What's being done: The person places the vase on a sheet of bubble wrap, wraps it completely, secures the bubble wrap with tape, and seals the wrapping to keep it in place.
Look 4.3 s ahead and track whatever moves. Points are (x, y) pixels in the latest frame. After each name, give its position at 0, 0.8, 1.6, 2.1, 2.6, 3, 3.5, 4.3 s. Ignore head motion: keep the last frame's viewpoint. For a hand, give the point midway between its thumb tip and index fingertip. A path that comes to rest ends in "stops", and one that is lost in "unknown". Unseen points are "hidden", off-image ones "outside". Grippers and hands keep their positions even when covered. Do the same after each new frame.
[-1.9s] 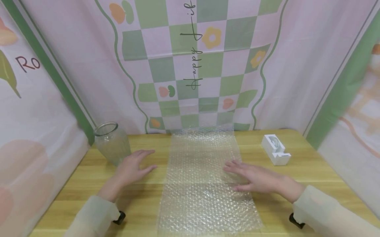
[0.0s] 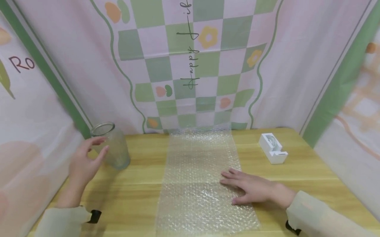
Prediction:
ribbed glass vase: (112, 146) (112, 146) (112, 147) (112, 147) (111, 147) (108, 145) (114, 148) (122, 151)
left hand: (113, 143) (101, 133) (111, 130) (111, 130) (110, 129) (106, 128) (110, 130) (116, 133)

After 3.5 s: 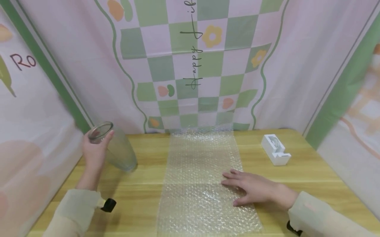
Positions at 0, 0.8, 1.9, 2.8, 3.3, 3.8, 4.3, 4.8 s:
ribbed glass vase: (116, 147) (124, 151) (142, 155) (164, 165) (174, 169) (181, 172) (184, 173) (191, 174)
left hand: (111, 129) (118, 132) (129, 136) (155, 143) (162, 147) (168, 149) (169, 149) (177, 159)
right hand: (235, 193) (235, 191) (230, 183) (221, 180) (216, 179) (213, 182) (214, 181) (222, 179)

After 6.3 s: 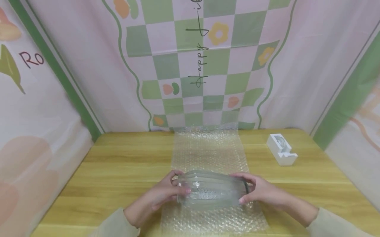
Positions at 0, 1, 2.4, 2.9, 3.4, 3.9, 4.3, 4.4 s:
ribbed glass vase: (211, 190) (213, 197) stops
left hand: (195, 183) (197, 191) (217, 195) stops
right hand: (243, 187) (243, 192) (244, 192) (243, 192) (240, 204) (242, 210) (243, 205) (242, 204)

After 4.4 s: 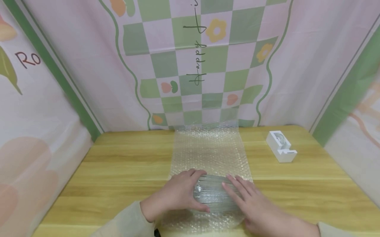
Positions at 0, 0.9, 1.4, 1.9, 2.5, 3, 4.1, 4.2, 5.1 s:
left hand: (216, 190) (217, 190) (224, 198) (221, 208) (219, 198) (217, 195) (215, 190) (215, 190) (214, 187)
right hand: (242, 201) (232, 198) (231, 194) (231, 193) (231, 195) (229, 192) (228, 191) stops

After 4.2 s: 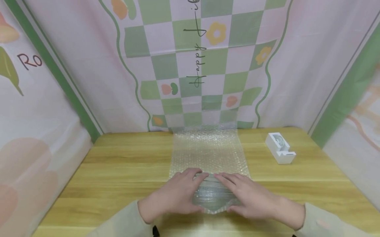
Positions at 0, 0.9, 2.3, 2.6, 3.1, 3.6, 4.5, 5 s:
ribbed glass vase: (211, 191) (211, 190) (211, 188) (211, 187) (210, 185) (210, 184) (209, 182) (209, 180)
left hand: (214, 192) (214, 188) (216, 186) (216, 184) (217, 180) (216, 176) (218, 177) (217, 191)
right hand: (228, 192) (227, 190) (227, 184) (227, 183) (230, 184) (226, 185) (228, 184) (229, 182)

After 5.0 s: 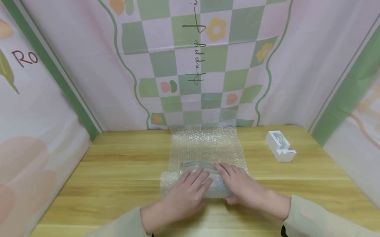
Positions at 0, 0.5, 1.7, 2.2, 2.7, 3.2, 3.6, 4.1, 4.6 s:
left hand: (217, 191) (212, 185) (212, 174) (214, 177) (213, 176) (212, 175) (213, 174) stops
right hand: (228, 181) (227, 178) (228, 174) (226, 175) (225, 175) (233, 160) (235, 176) stops

